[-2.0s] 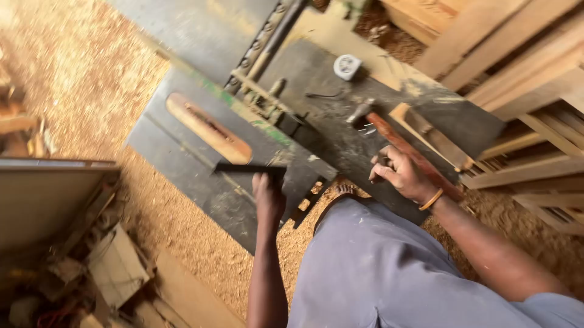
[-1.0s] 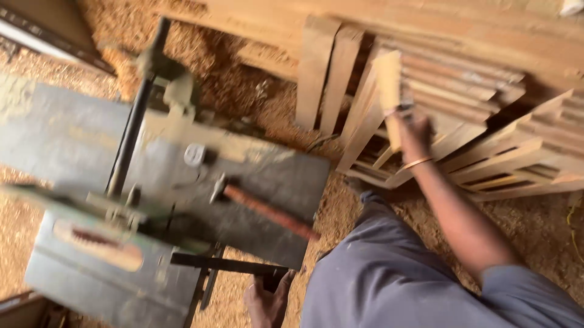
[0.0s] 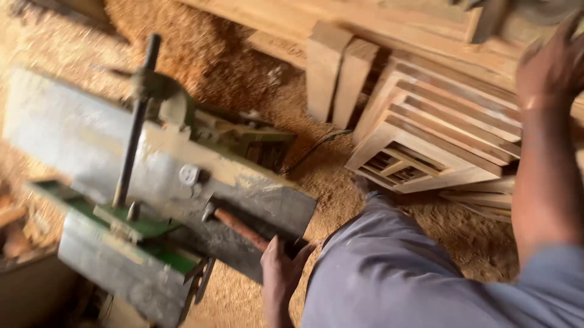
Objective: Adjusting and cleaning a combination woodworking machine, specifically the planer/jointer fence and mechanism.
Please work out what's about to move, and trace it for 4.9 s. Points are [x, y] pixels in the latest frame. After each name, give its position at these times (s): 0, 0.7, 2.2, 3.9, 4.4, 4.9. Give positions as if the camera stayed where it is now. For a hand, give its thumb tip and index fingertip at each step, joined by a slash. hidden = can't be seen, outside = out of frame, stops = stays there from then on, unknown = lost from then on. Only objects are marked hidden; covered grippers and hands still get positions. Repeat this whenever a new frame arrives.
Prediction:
black metal try square: [259, 226] [284, 178] [506, 32] hidden hidden hidden
hammer with reddish wooden handle: [240, 229] [240, 229] [229, 239] hidden hidden hidden
white and blue tape measure: [190, 175] [190, 175] [190, 175] [190, 175] [190, 175] [224, 173]
left hand: [314, 245]/[295, 243] [309, 226]/[305, 200] [248, 247]/[235, 246] unknown

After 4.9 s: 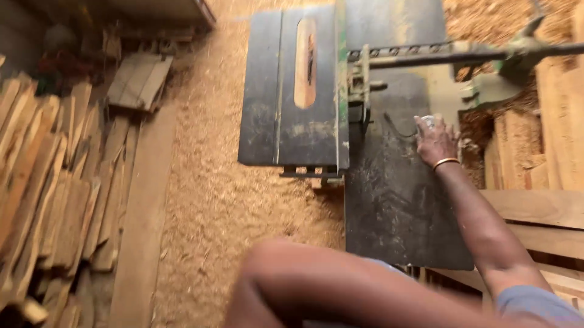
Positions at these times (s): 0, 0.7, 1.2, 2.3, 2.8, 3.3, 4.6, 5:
white and blue tape measure: [428, 124] [421, 143] stops
right hand: [415, 141]/[417, 122] [384, 179]/[388, 163] [378, 182]/[375, 171] [483, 74]/[488, 85] unknown

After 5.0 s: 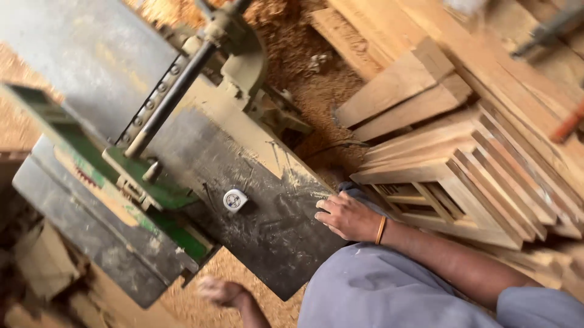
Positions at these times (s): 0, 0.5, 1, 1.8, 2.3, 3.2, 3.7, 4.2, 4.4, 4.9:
metal locking lever: [204, 9] [204, 9] [204, 9] [154, 48] [175, 49] [156, 24] [166, 31] [146, 28] [159, 36] [165, 30]
green cast-metal clamp cap: [224, 27] [224, 27] [224, 27] [224, 27] [224, 27] [224, 27] [224, 27] [224, 27] [224, 27] [185, 54]
left hand: [200, 283]/[204, 282] [231, 279]/[251, 262] [244, 296]/[261, 281] [247, 284]/[257, 285] [244, 279]/[256, 282] [235, 99]/[210, 87] [243, 98]/[213, 84] [241, 99]/[211, 91] [233, 89]/[199, 80] [223, 78]/[212, 62]
right hand: [330, 227]/[321, 218] [319, 199]/[320, 198] [232, 72]/[230, 50] [197, 60]/[190, 60] [199, 48]/[187, 45] [216, 47]/[189, 36] [226, 63]/[200, 51] [212, 78]/[191, 71] [224, 68]/[198, 53] [218, 58]/[206, 52]

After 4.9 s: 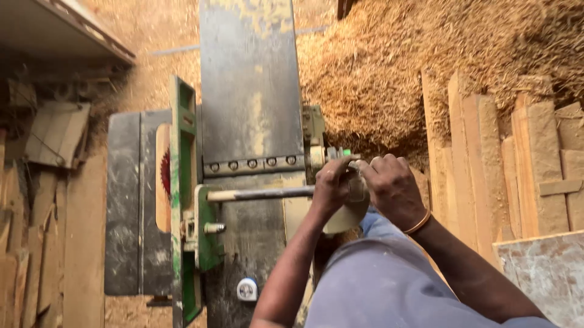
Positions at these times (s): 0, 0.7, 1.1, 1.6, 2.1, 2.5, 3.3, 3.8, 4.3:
metal locking lever: [360, 167] [417, 175] [401, 178] [409, 184] [368, 202] hidden hidden hidden hidden
green cast-metal clamp cap: [354, 185] [363, 179] [354, 178] [310, 194] [283, 223] [287, 229] [298, 229] [291, 227] [288, 229]
dark curved sleeve shim: hidden hidden hidden hidden [287, 224] [290, 231] [302, 230] [299, 229] [306, 228]
left hand: [352, 174]/[356, 157] [363, 193]/[357, 162] [355, 185]/[350, 170] [325, 215]/[312, 182] [275, 225]/[292, 210] [270, 225]/[290, 213] [278, 227]/[309, 212] [269, 222]/[296, 212] [265, 221]/[294, 214]
right hand: [368, 174]/[363, 160] [408, 181]/[407, 170] [395, 178]/[392, 169] [407, 185]/[404, 175] [366, 189]/[360, 194] [311, 236]/[317, 226] [309, 224]/[314, 218] [315, 222]/[319, 216] [314, 223]/[318, 217]

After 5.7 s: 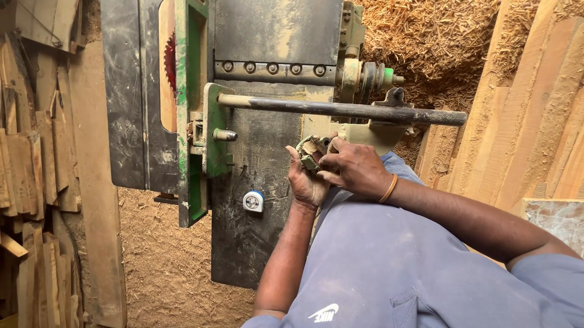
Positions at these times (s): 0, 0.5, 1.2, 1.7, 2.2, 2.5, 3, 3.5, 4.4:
green cast-metal clamp cap: [312, 153] [297, 152] [290, 149] [285, 155] stops
dark curved sleeve shim: [317, 154] [331, 146] [361, 134] [349, 146] [349, 150] [353, 155] [375, 129] [370, 134] [391, 115]
left hand: [288, 148]/[318, 138] [280, 147]/[297, 141] [307, 147]/[281, 139] [346, 147]/[340, 135] [349, 157]/[349, 147] [348, 158]/[350, 140] [359, 140]/[354, 113] [360, 143]/[360, 115] [382, 116]/[374, 105]
right hand: [320, 179]/[323, 164] [341, 157]/[340, 153] [370, 146]/[370, 142] [365, 157]/[361, 154] [362, 160]/[361, 161] [368, 151]/[363, 144] [395, 134]/[392, 133] [383, 144]/[381, 141] [403, 124]/[402, 123]

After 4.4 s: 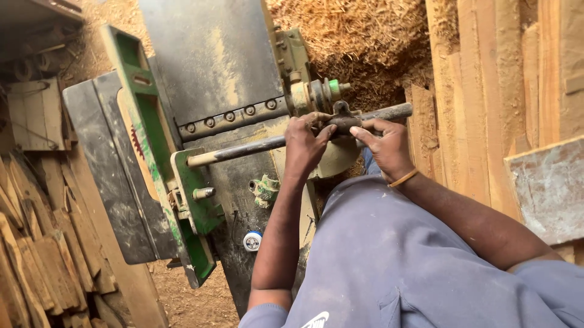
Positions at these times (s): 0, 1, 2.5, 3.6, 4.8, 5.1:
metal locking lever: hidden hidden [399, 158] [353, 96] [353, 103] [350, 104]
green cast-metal clamp cap: [265, 190] [265, 190] [367, 114] [353, 121] stops
left hand: [335, 128]/[326, 119] [288, 137]/[288, 130] [369, 130]/[355, 79] [350, 140]/[336, 104] [348, 140]/[341, 111] [346, 140]/[341, 114]
right hand: [356, 130]/[356, 128] [359, 134]/[363, 120] [397, 167]/[385, 149] [354, 116]/[344, 98] [347, 103]/[353, 98] [349, 104]/[356, 108]

